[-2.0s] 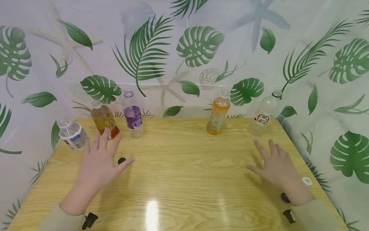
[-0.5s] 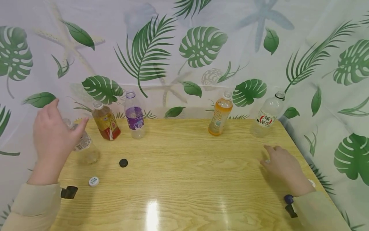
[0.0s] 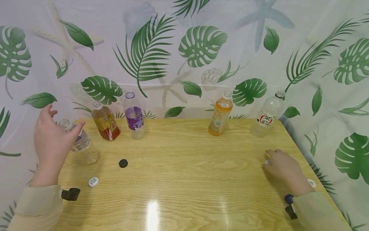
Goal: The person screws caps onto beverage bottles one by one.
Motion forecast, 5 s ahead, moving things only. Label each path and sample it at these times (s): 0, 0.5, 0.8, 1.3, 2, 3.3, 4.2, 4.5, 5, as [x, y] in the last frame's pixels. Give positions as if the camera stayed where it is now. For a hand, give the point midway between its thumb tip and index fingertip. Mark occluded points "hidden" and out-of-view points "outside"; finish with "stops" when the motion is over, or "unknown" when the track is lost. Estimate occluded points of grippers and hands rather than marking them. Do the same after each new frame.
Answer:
clear water bottle with blue and white label: [80, 142] [80, 142] [80, 142] [80, 142] [80, 143] [127, 122] [158, 131] [171, 138] [184, 147]
left hand: [82, 113] [85, 120] [90, 124] [91, 127] [90, 130] [140, 112] [169, 120] [182, 127] [195, 137]

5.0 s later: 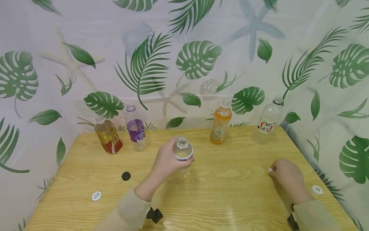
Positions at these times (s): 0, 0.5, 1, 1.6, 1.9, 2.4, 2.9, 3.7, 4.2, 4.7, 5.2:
clear water bottle with blue and white label: [184, 158] [188, 163] [190, 165] stops
white water bottle cap: [271, 170] [271, 170] [271, 170] [261, 160] [245, 151] [221, 142] [204, 139] [189, 147] stops
left hand: [196, 147] [200, 152] stops
right hand: [269, 167] [269, 167] [269, 168] [258, 158] [244, 149] [223, 141] [208, 138] [192, 146] stops

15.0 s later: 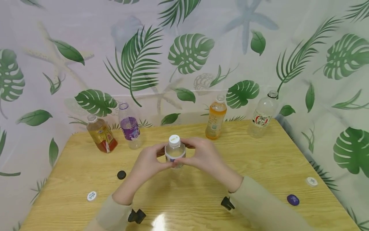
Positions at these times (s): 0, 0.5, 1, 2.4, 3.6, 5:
clear water bottle with blue and white label: [176, 155] [157, 146] [149, 145] [144, 149] stops
white water bottle cap: [175, 141] [155, 132] [146, 131] [139, 131] stops
left hand: [182, 150] [165, 143] [156, 142] [152, 146] [143, 145] [105, 139]
right hand: [182, 149] [166, 140] [158, 139] [154, 142] [183, 137] [255, 145]

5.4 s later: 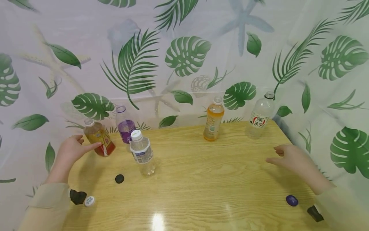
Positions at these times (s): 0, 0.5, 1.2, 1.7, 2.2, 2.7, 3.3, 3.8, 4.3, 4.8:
iced tea bottle with yellow and red label: [99, 138] [99, 138] [99, 138] [99, 138] [100, 138] [100, 138] [97, 139] [93, 133] [89, 119] [95, 102]
left hand: [104, 138] [108, 134] [110, 132] [110, 130] [111, 130] [113, 131] [111, 133] [106, 127] [104, 114] [112, 97]
right hand: [269, 151] [289, 159] [301, 176] [304, 177] stops

